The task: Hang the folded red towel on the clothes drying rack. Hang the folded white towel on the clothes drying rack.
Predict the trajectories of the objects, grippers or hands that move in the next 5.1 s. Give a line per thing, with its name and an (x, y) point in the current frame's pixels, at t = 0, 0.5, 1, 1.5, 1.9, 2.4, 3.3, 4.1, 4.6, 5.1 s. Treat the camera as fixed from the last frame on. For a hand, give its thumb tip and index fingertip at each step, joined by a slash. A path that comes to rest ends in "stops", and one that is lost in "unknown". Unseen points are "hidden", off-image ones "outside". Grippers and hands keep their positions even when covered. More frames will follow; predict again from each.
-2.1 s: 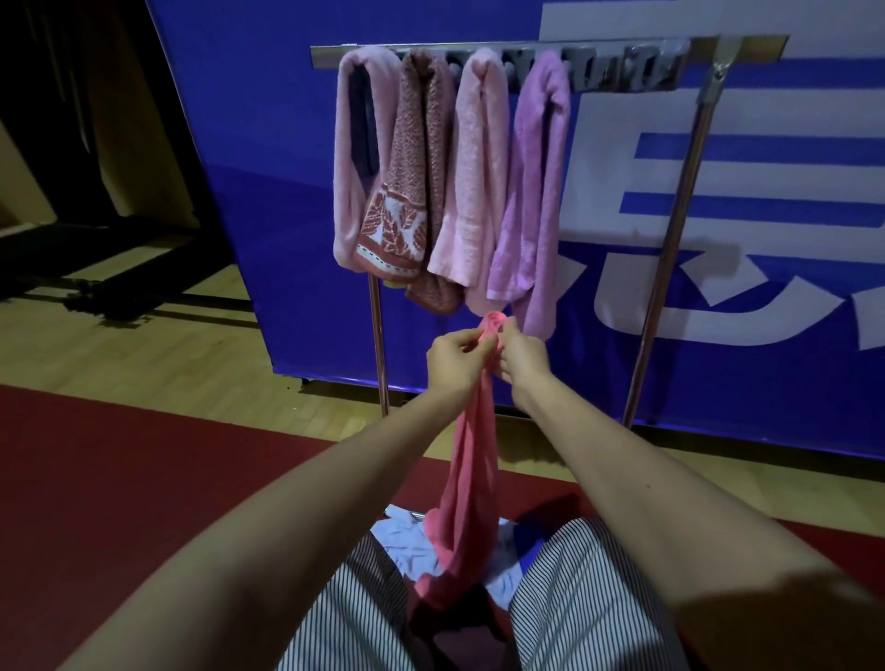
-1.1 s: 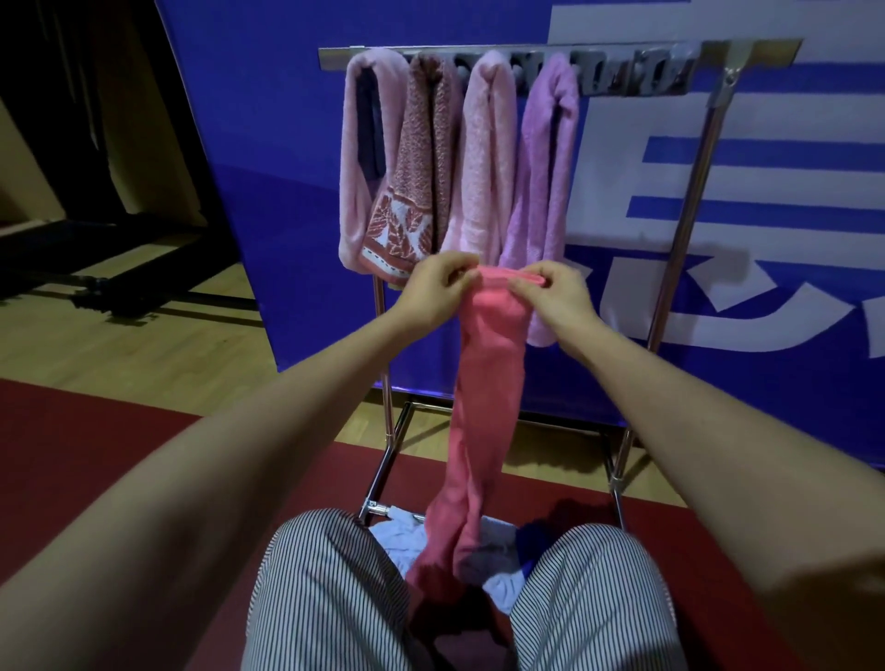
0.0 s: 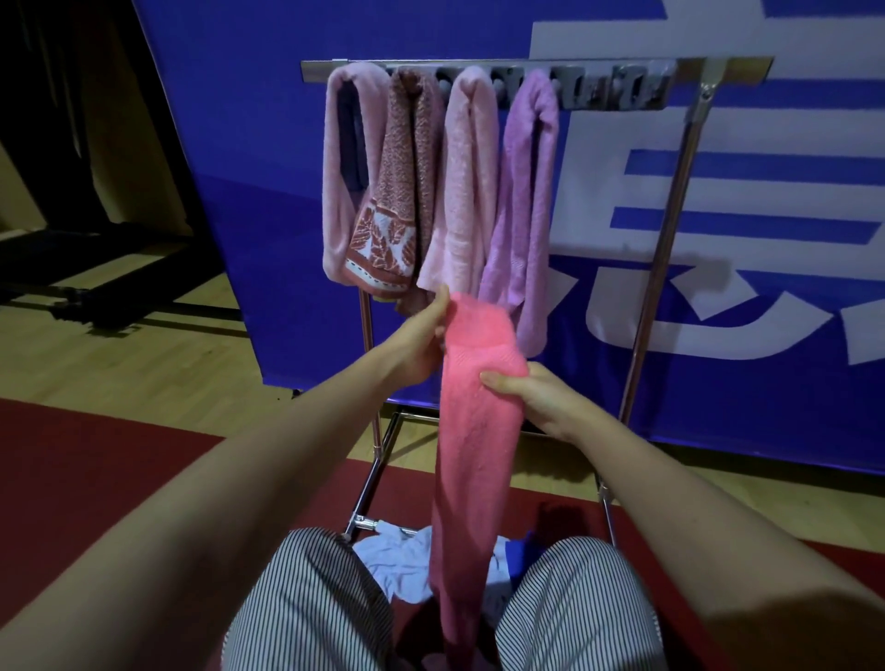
coral red towel: (474, 457) (492, 447) (474, 432) (457, 437) (465, 392) (536, 267) (520, 200) (522, 219) (515, 294) (515, 294)
left hand: (453, 283)/(484, 317) (510, 394)/(513, 400) (419, 310)/(474, 352) (469, 347)/(480, 363) (515, 284)/(526, 311) (518, 192)/(535, 211) (507, 101)/(500, 119) (498, 175)/(497, 200) (487, 383)/(484, 412) (442, 468)/(453, 482)
right hand: (474, 377)/(469, 375) (515, 303)/(489, 333) (475, 369)/(461, 368) (529, 377)/(522, 460) (505, 271)/(489, 292) (553, 182)/(545, 209) (561, 72)/(543, 104) (563, 186)/(554, 215) (509, 379)/(504, 406) (468, 478)/(468, 493)

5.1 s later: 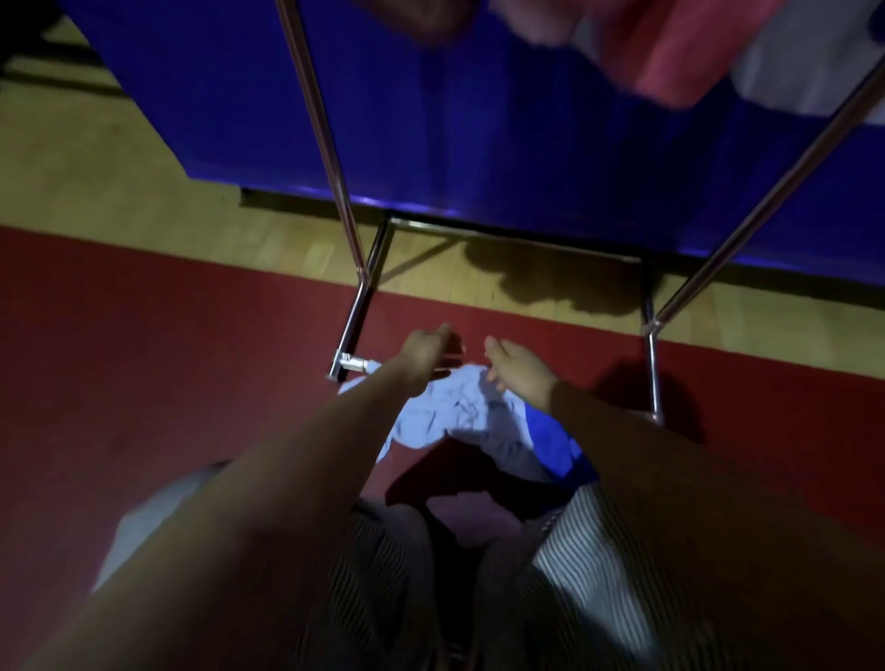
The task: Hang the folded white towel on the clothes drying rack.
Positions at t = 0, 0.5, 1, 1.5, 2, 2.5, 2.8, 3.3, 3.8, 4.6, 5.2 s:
bluish white towel: (456, 412) (455, 403) (456, 398) (471, 415) (477, 452) (454, 434) (462, 440) (493, 428) (432, 467) (472, 421) (471, 437)
left hand: (450, 324)/(467, 344) (438, 391)/(431, 375) (445, 376)/(439, 375) (479, 369)/(473, 372) (429, 440)/(420, 415) (448, 344)/(448, 362) (484, 407)/(492, 394) (456, 368)/(446, 385) (476, 399)/(480, 411) (377, 353)/(370, 359) (484, 353)/(462, 378)
right hand: (490, 338)/(490, 363) (475, 378)/(490, 388) (466, 379)/(474, 391) (460, 387)/(469, 381) (541, 358)/(534, 369) (501, 370)/(510, 383) (483, 320)/(460, 328) (485, 341)/(472, 356) (463, 419)/(455, 394) (554, 338)/(574, 369) (527, 331)/(511, 335)

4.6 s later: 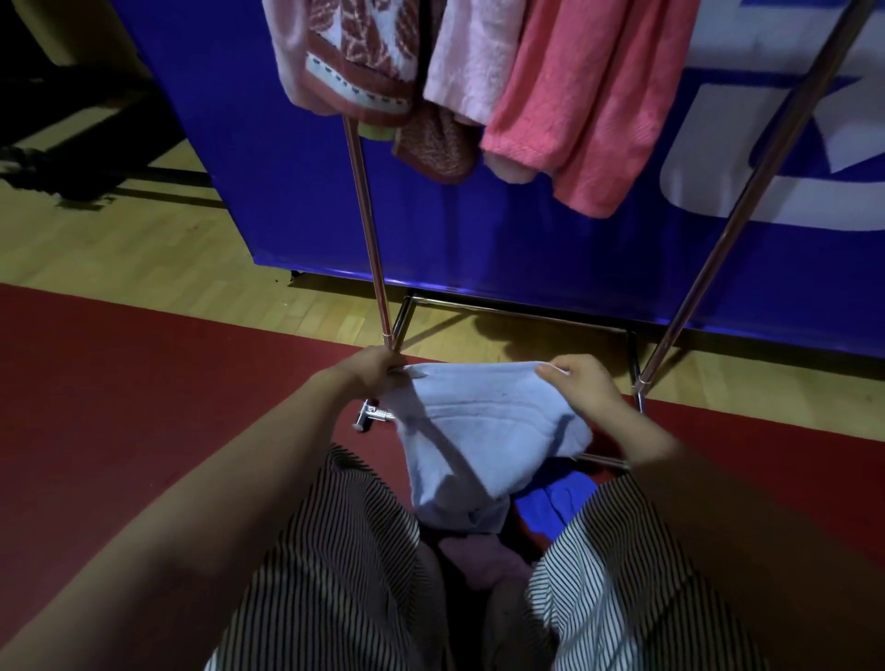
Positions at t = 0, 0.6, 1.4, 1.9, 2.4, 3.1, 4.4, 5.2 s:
bluish white towel: (477, 432) (476, 441) (473, 462) (469, 444) (475, 437) (479, 435) (484, 431) (534, 276)
left hand: (407, 378)/(401, 384) (485, 376)/(469, 390) (483, 391)/(484, 397) (458, 418)/(456, 394) (456, 376)/(453, 372) (453, 396)/(457, 395) (441, 361)/(446, 361) outside
right hand: (538, 368)/(554, 392) (517, 361)/(506, 368) (503, 420)/(499, 365) (532, 386)/(527, 387) (541, 383)/(537, 380) (546, 367)/(552, 369) (572, 359)/(568, 359) outside

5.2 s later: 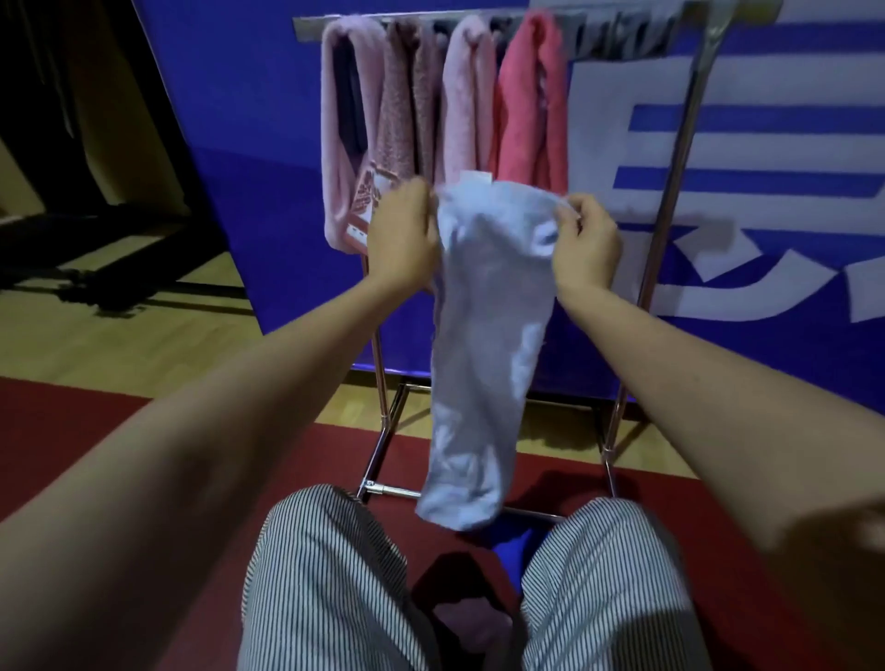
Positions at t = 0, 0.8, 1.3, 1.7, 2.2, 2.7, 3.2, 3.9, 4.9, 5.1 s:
bluish white towel: (484, 346) (477, 435) (480, 431) (474, 417) (478, 415) (481, 430) (478, 435) (481, 414) (473, 387) (471, 422)
left hand: (418, 215)/(424, 218) (450, 299)/(442, 303) (461, 315)/(458, 318) (423, 321)/(423, 333) (473, 329)/(453, 354) (473, 302)/(467, 324) (485, 324)/(492, 326) (478, 296)/(465, 306) (470, 234)/(473, 250) (451, 293)/(484, 346)
right hand: (564, 210)/(558, 215) (513, 313)/(515, 315) (539, 286)/(533, 294) (523, 293)/(523, 301) (508, 290)/(499, 295) (479, 323)/(476, 323) (489, 330)/(472, 342) (499, 295)/(494, 290) (463, 373)/(457, 365) (475, 327)/(468, 325)

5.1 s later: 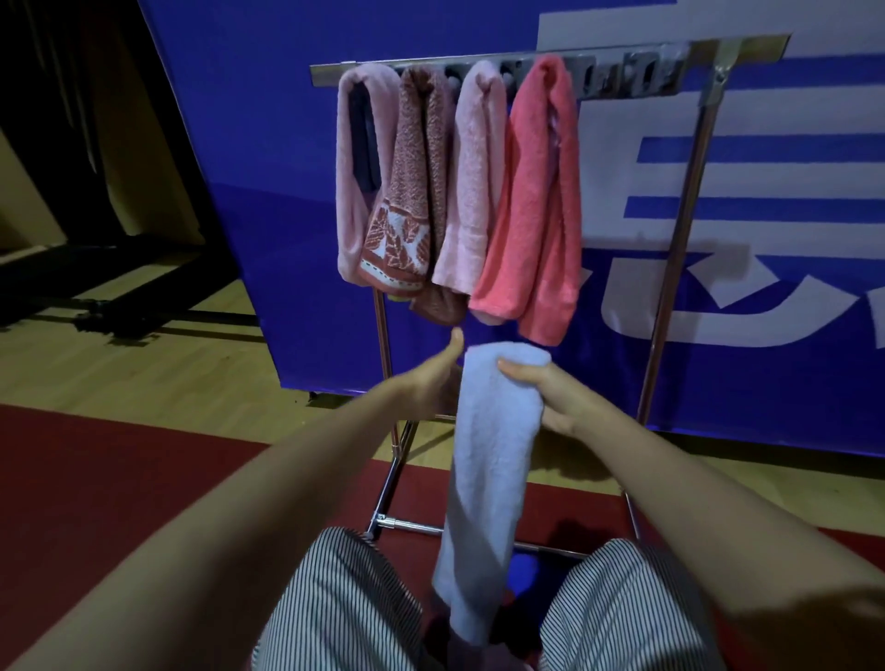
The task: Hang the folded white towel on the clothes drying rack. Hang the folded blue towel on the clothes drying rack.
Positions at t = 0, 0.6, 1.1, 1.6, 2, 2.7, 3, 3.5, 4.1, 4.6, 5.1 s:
bluish white towel: (489, 463) (506, 430) (470, 418) (464, 426) (505, 362) (606, 247) (597, 204) (584, 226) (592, 204) (585, 272) (585, 272)
left hand: (466, 329)/(501, 382) (496, 331)/(510, 348) (437, 333)/(502, 372) (507, 344)/(515, 363) (523, 264)/(535, 284) (628, 84)/(645, 104) (607, 49)/(620, 67) (590, 87)/(595, 108) (579, 123)/(588, 148) (507, 330)/(522, 355) (494, 497)/(489, 515)
right hand: (492, 364)/(484, 362) (532, 331)/(478, 374) (490, 322)/(470, 325) (538, 311)/(512, 343) (532, 259)/(502, 281) (661, 64)/(632, 104) (648, 23)/(621, 59) (621, 60)/(603, 96) (637, 122)/(630, 137) (552, 331)/(545, 368) (504, 473)/(511, 504)

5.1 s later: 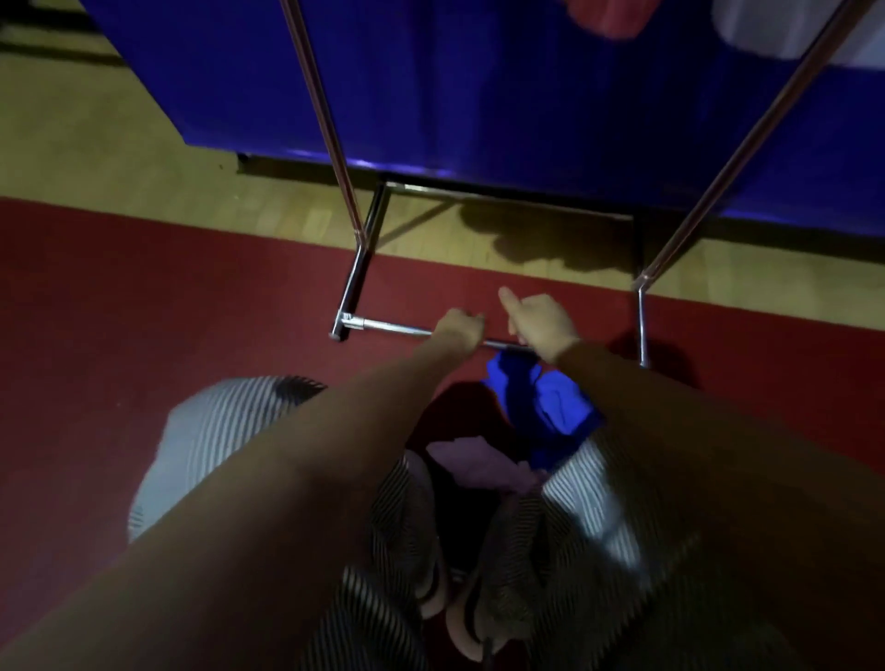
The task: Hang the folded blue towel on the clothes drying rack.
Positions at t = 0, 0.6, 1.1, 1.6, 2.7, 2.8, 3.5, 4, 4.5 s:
royal blue towel: (539, 397) (533, 380) (538, 390) (527, 351) (430, 340) (435, 345) (480, 349) (455, 347) (459, 351)
left hand: (485, 318)/(477, 336) (517, 392)/(511, 395) (514, 384)/(500, 388) (535, 339)/(528, 328) (431, 285)/(430, 288) (435, 301)/(463, 265) (457, 275)/(458, 282) (479, 270)/(470, 271) (440, 253)/(421, 265)
right hand: (504, 288)/(511, 333) (530, 374)/(537, 398) (566, 385)/(565, 411) (541, 321)/(537, 329) (486, 270)/(484, 263) (490, 269)/(492, 256) (507, 275)/(505, 273) (489, 308)/(500, 328) (511, 318)/(498, 321)

